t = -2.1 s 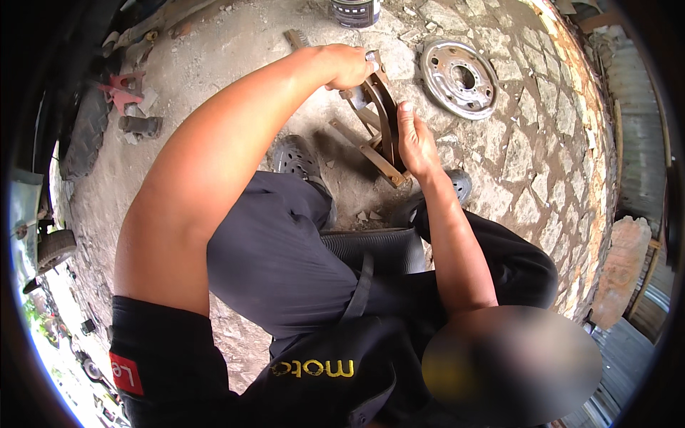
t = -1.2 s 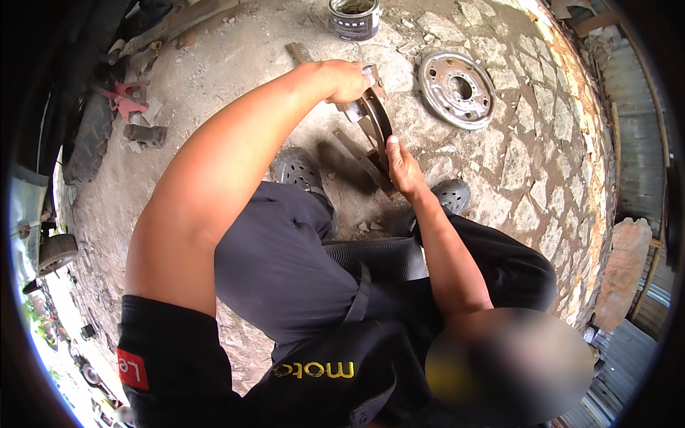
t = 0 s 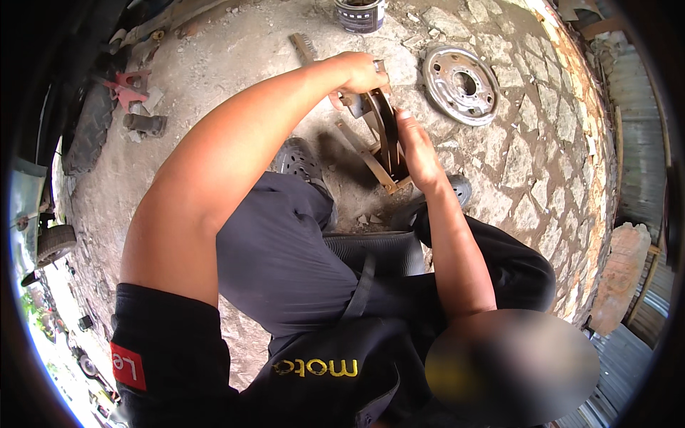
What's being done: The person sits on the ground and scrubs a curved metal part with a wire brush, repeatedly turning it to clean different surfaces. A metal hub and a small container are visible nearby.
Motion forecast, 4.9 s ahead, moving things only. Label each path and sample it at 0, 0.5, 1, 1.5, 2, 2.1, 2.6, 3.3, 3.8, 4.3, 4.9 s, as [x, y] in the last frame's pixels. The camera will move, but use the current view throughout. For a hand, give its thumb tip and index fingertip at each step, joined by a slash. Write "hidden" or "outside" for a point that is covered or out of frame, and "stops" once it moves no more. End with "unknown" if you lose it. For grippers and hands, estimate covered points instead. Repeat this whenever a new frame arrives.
curved rusty metal part: [384, 120] [383, 121] [379, 120] [378, 119] [375, 118] [376, 117] [372, 116] stops
brown sandpaper piece: [398, 128] [396, 158] [399, 140] [396, 154] [396, 131] [393, 144] [391, 146] [388, 140] [383, 122] [387, 142] [386, 142]
left hand: [388, 83]/[374, 79] [387, 83]/[373, 79] [385, 82]/[372, 77] [381, 78]/[367, 73] [379, 80]/[367, 78] [380, 80]/[367, 75] [374, 77]/[362, 76] [375, 80]/[361, 75] stops
right hand: [399, 121]/[393, 119] [386, 162]/[392, 138] [385, 159]/[388, 138] [370, 161]/[380, 145] [368, 143]/[384, 127] [367, 151]/[388, 130] [365, 160]/[382, 134] [363, 156]/[374, 135] [362, 152]/[383, 125] [363, 163]/[383, 133] [362, 159]/[384, 129]

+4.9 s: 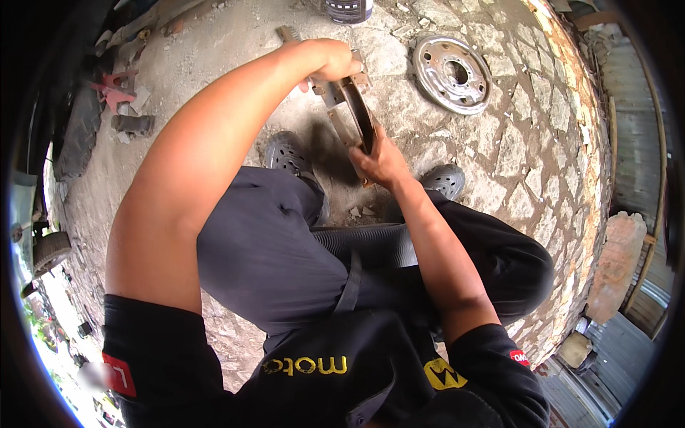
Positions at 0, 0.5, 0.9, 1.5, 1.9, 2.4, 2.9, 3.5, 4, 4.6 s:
brown sandpaper piece: [375, 131] [367, 119] [363, 113] [372, 132] [363, 113] [374, 136] [365, 108] [370, 126] [364, 109] [363, 103]
left hand: [359, 67]/[342, 62] [356, 67]/[337, 62] [353, 67]/[337, 64] [357, 70]/[336, 65] [351, 70]/[331, 68] [354, 69]/[333, 66] [352, 69]/[331, 73] [350, 67]/[327, 72] stops

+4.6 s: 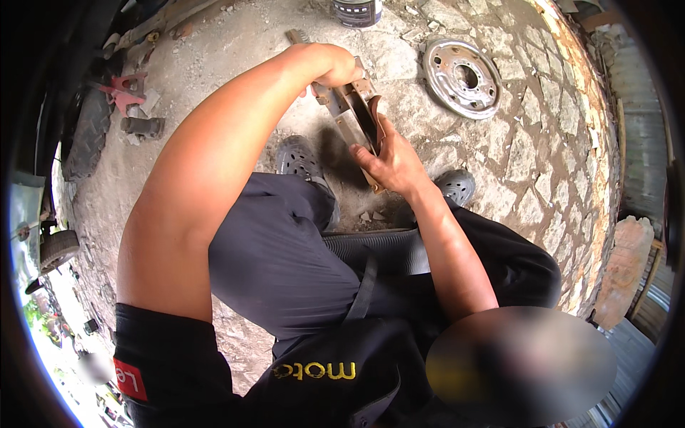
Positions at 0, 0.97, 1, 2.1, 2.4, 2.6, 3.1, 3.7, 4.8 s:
brown sandpaper piece: [375, 110] [371, 114] [373, 110] [383, 136] [378, 123] [375, 115] [385, 142] [383, 138] [374, 118]

